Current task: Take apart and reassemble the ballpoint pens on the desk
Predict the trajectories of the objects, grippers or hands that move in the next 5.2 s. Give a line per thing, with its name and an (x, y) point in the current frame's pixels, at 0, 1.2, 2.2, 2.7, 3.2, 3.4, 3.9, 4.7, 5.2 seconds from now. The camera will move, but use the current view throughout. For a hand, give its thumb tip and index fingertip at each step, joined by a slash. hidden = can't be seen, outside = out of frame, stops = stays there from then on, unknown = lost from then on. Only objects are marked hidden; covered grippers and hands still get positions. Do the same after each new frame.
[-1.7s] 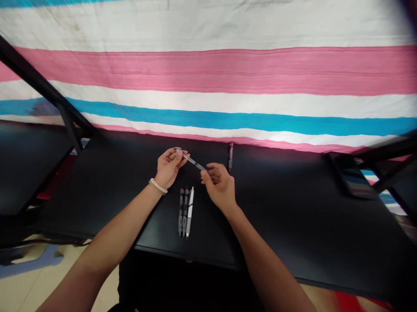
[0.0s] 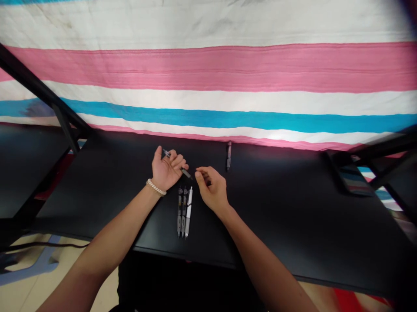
clear and black ballpoint pen: (177, 165) (169, 162) (165, 164) (166, 166) (182, 166) (190, 161) (225, 156) stops
left hand: (162, 143)/(169, 160) (154, 145)/(158, 159) (150, 146)/(154, 160) (150, 146)/(153, 161) (165, 143)/(178, 158) (167, 143)/(191, 151) (178, 152)/(178, 155) stops
right hand: (198, 173)/(196, 172) (201, 173)/(199, 179) (201, 174)/(199, 180) (201, 174)/(199, 180) (190, 184)/(184, 182) (197, 178)/(191, 177) (222, 166)/(217, 166) (223, 164)/(221, 158) (221, 165)/(218, 160)

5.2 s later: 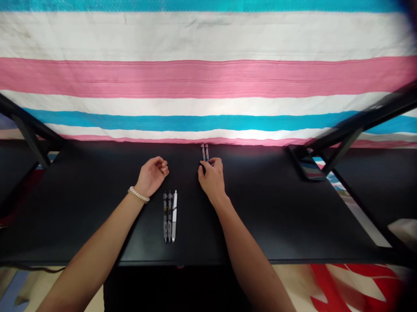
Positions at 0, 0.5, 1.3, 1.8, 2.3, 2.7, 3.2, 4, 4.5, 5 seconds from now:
white ballpoint pen: (174, 216) (174, 216) (174, 216) (174, 216) (174, 216) (174, 216) (174, 216) (180, 216) (188, 205) (168, 172)
left hand: (160, 158)/(160, 162) (161, 158)/(160, 162) (160, 157)/(161, 162) (160, 157)/(161, 162) (161, 157)/(161, 162) (161, 157)/(161, 162) (161, 157)/(155, 166) (160, 156)/(149, 169) (165, 161)/(167, 163) (157, 155)/(160, 154)
right hand: (202, 166)/(199, 161) (202, 166)/(199, 160) (202, 166)/(200, 160) (202, 166)/(200, 160) (202, 166)/(200, 160) (202, 166)/(200, 160) (201, 169)/(204, 161) (177, 223)/(176, 226) (189, 216)/(189, 219) (173, 175)/(172, 180)

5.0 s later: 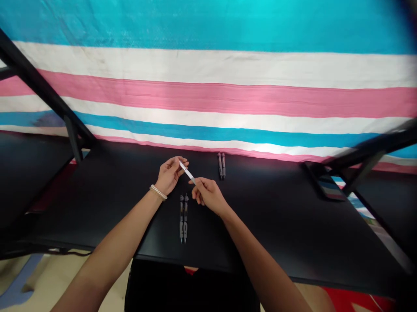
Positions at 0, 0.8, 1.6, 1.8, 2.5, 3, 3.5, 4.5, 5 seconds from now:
white ballpoint pen: (190, 176) (192, 173) (192, 170) (192, 172) (194, 171) (192, 173) (191, 170) (192, 173) (180, 173)
left hand: (181, 160)/(183, 159) (183, 162)/(183, 162) (179, 159)/(179, 160) (180, 159)/(179, 160) (177, 157)/(176, 160) (182, 159)/(181, 160) (180, 159)/(179, 160) (183, 161)/(182, 160) (163, 155)/(171, 166)
right hand: (194, 179)/(191, 184) (198, 179)/(196, 177) (199, 178)/(197, 175) (199, 177)/(197, 174) (205, 175)/(202, 174) (202, 175)/(196, 179) (200, 176)/(198, 177) (200, 178)/(196, 181) (199, 178)/(195, 179)

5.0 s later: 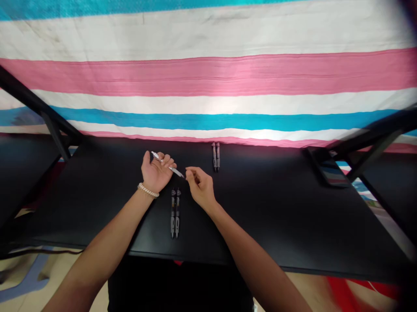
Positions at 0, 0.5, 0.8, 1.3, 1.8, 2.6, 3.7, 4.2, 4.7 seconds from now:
white ballpoint pen: (169, 166) (155, 165) (155, 165) (167, 166) (192, 160) (225, 157) (221, 157) stops
left hand: (149, 148)/(158, 160) (136, 151)/(142, 164) (135, 148)/(143, 163) (143, 146)/(158, 159) (165, 149)/(180, 154) (177, 159)/(176, 162) unknown
right hand: (188, 171)/(185, 172) (196, 168)/(192, 175) (196, 168)/(192, 177) (181, 180)/(179, 173) (199, 170)/(196, 168) (224, 165)/(224, 161) (223, 166)/(222, 162) (224, 168)/(222, 162) (223, 173)/(221, 164)

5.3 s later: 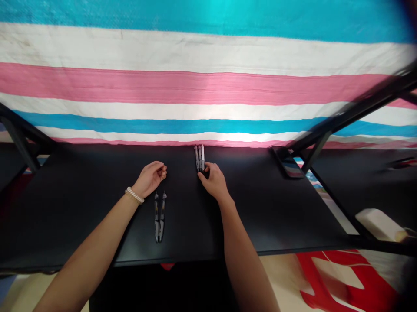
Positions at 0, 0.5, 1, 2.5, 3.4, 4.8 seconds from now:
clear and black ballpoint pen: (162, 216) (162, 216) (162, 216) (161, 214) (173, 197) (168, 166)
left hand: (165, 163)/(162, 166) (165, 163)/(162, 166) (165, 163)/(163, 166) (160, 163)/(150, 171) (157, 160)/(154, 167) (155, 154)/(156, 156)
right hand: (200, 173)/(203, 165) (202, 173)/(202, 165) (200, 173)/(202, 164) (158, 226)/(161, 227) (176, 206)/(176, 207) (176, 171)/(173, 167)

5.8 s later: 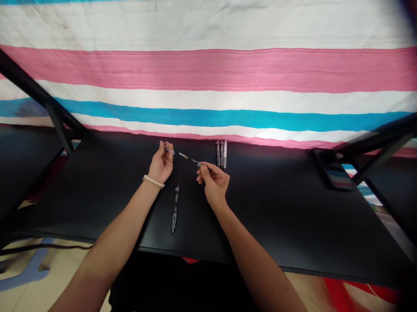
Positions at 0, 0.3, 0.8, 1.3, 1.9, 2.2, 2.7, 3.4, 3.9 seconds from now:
left hand: (161, 143)/(165, 143) (166, 142)/(169, 144) (176, 145)/(178, 147) (175, 145)/(177, 147) (179, 146)/(178, 144) (179, 146)/(178, 141) (176, 145)/(177, 146) stops
right hand: (202, 165)/(199, 163) (199, 166)/(196, 163) (196, 169)/(192, 164) (195, 167)/(193, 167) (196, 165)/(191, 179) (196, 166)/(191, 180) (193, 167)/(193, 163) (193, 169)/(204, 155) (193, 168)/(193, 165)

